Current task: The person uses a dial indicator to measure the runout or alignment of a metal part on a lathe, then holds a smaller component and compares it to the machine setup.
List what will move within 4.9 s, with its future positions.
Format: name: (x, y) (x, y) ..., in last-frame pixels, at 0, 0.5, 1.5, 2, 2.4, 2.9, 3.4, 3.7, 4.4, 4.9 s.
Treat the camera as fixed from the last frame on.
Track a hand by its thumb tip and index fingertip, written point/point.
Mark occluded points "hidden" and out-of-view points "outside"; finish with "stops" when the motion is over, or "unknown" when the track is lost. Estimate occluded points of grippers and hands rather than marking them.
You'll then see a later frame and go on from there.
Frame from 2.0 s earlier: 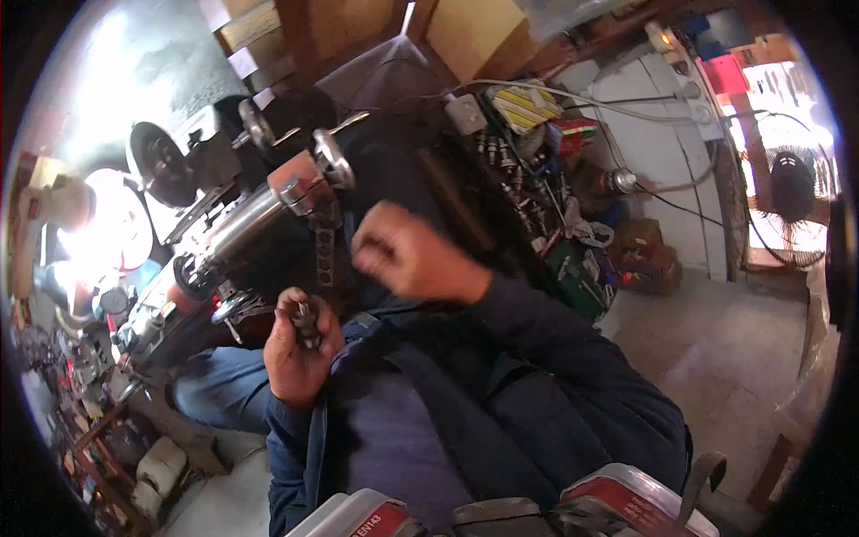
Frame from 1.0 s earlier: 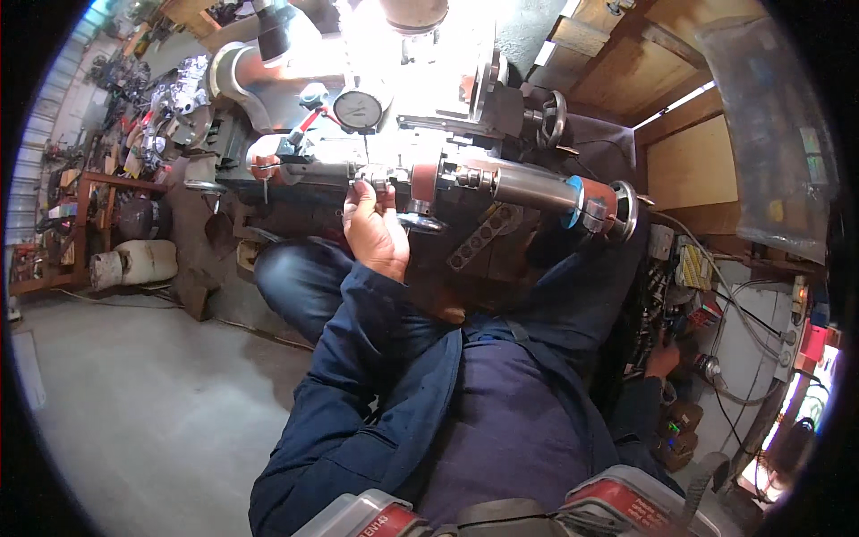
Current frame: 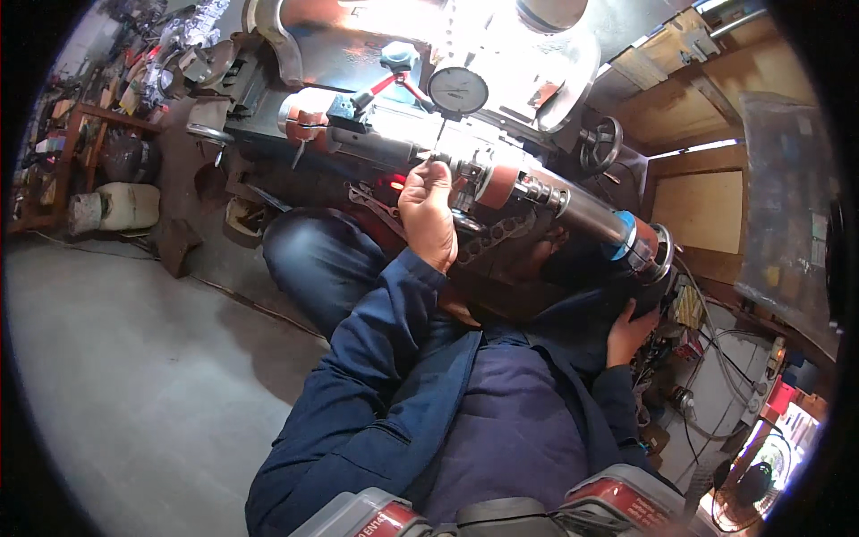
small stepped metal component: (440, 158) (441, 161) (444, 159) (452, 158) (455, 158) (461, 159) (444, 157) stops
left hand: (443, 169)/(440, 161) (443, 160)/(445, 158) (443, 165)/(447, 157) (238, 105)/(254, 97) (219, 123)/(279, 112) (198, 136)/(263, 115) (241, 106)/(249, 105) (247, 101)/(252, 104) (417, 177)/(417, 171) (451, 172)/(455, 171)
right hand: (633, 298)/(656, 301) (551, 278)/(562, 263) (463, 176)/(473, 146) (460, 177)/(468, 146) (467, 180)/(476, 148) (468, 181)/(478, 148) (665, 215)/(689, 205) (668, 244)/(671, 235) (666, 258)/(677, 242) (662, 265)/(678, 249)

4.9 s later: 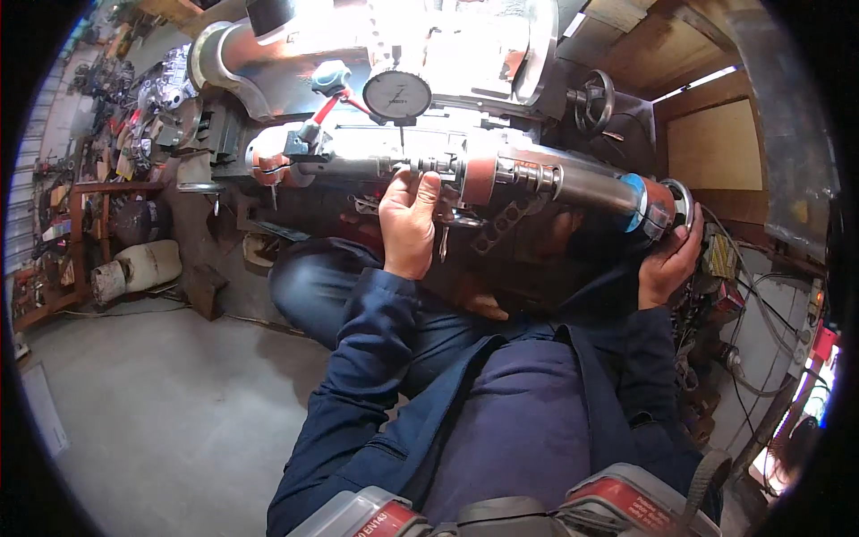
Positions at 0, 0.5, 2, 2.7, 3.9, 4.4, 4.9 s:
left hand: (430, 174)/(436, 171) (415, 173)/(426, 171) (367, 169)/(383, 158) (239, 160)/(267, 147) (430, 181)/(420, 169) (439, 180)/(424, 166) (440, 184)/(425, 179)
right hand: (683, 225)/(698, 203) (681, 229)/(698, 208) (517, 194)/(512, 148) (517, 192)/(513, 148) (623, 205)/(642, 175) (654, 194)/(672, 171) (682, 206)/(686, 185)

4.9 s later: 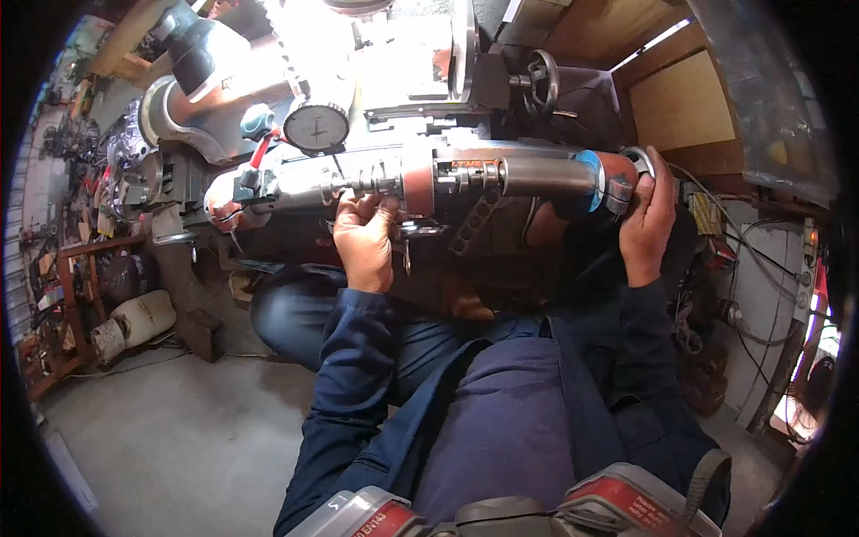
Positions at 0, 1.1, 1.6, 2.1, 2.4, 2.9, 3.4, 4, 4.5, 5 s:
left hand: (393, 198)/(377, 197) (388, 196)/(377, 195) (348, 182)/(362, 181) (356, 187)/(366, 189) (364, 190)/(363, 187) (368, 189)/(360, 174) (373, 192)/(362, 192) (367, 192)/(369, 182) (371, 191)/(363, 178) (371, 190)/(371, 181)
right hand: (647, 173)/(648, 151) (651, 163)/(655, 141) (473, 190)/(468, 150) (472, 195)/(453, 152) (470, 196)/(451, 152) unknown

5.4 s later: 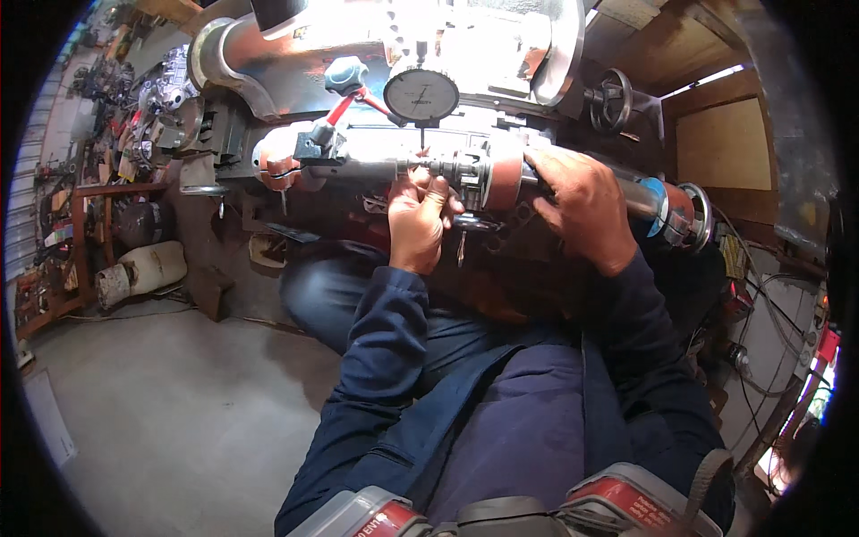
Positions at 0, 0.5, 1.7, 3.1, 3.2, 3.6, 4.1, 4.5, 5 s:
left hand: (439, 174)/(437, 164) (277, 200)/(272, 188) (393, 209)/(388, 191) (448, 192)/(450, 161) (449, 193)/(449, 158) (459, 191)/(458, 150) (454, 193)/(457, 167) (455, 191)/(457, 144) (457, 191)/(462, 153)
right hand: (540, 196)/(532, 150) (541, 197)/(542, 138) (701, 217)/(706, 195) (716, 218)/(708, 197) (714, 197)/(702, 183) (710, 212)/(707, 193) (709, 232)/(711, 208) stops

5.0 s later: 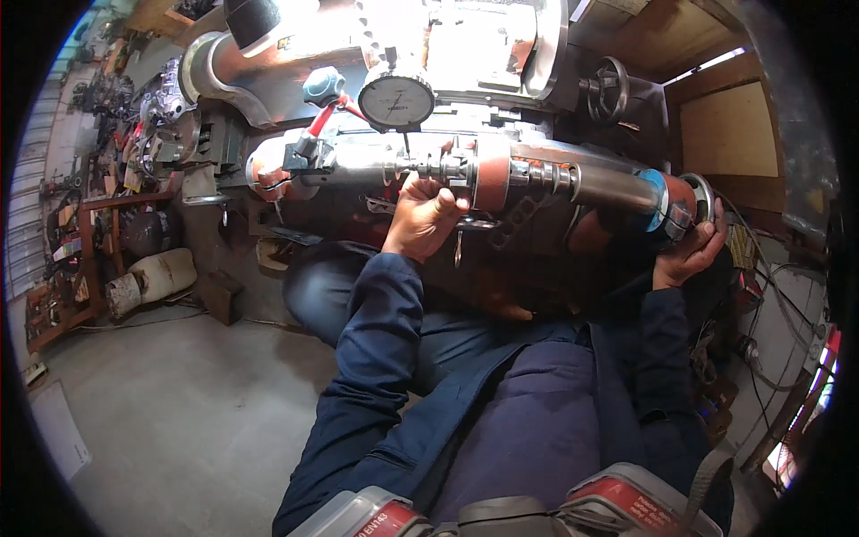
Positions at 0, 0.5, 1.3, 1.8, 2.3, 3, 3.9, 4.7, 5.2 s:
left hand: (449, 191)/(454, 153) (445, 189)/(449, 152) (448, 187)/(450, 147) (446, 187)/(454, 164) (441, 191)/(451, 173) (443, 189)/(451, 178) (444, 189)/(451, 173) (442, 188)/(454, 166) (447, 190)/(449, 145)
right hand: (712, 226)/(716, 203) (712, 227)/(716, 202) (712, 226)/(716, 202) (711, 227)/(716, 204) (707, 232)/(716, 208) (705, 235)/(716, 209) (698, 238)/(713, 216) (690, 235)/(710, 224) (693, 237)/(709, 224)

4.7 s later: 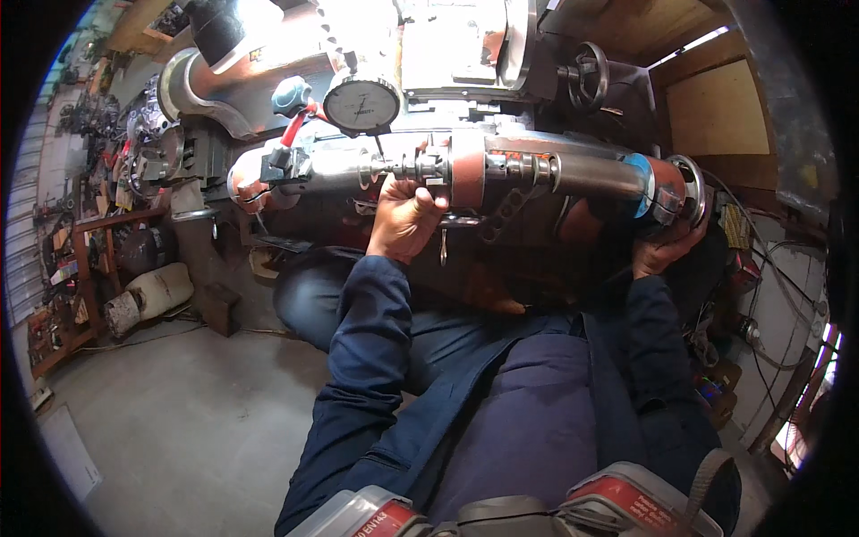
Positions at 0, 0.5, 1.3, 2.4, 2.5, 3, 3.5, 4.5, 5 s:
left hand: (421, 188)/(433, 164) (427, 189)/(427, 143) (421, 185)/(429, 168) (428, 190)/(426, 143) (428, 190)/(426, 144) (429, 188)/(426, 142) (428, 191)/(426, 144) (428, 188)/(427, 144) (343, 221)/(354, 216)
right hand: (682, 219)/(702, 206) (685, 221)/(701, 206) (687, 220)/(701, 204) (685, 221)/(699, 206) (687, 222)/(701, 206) (686, 222)/(702, 207) (685, 221)/(700, 207) (686, 220)/(699, 205) (704, 199)/(710, 176)

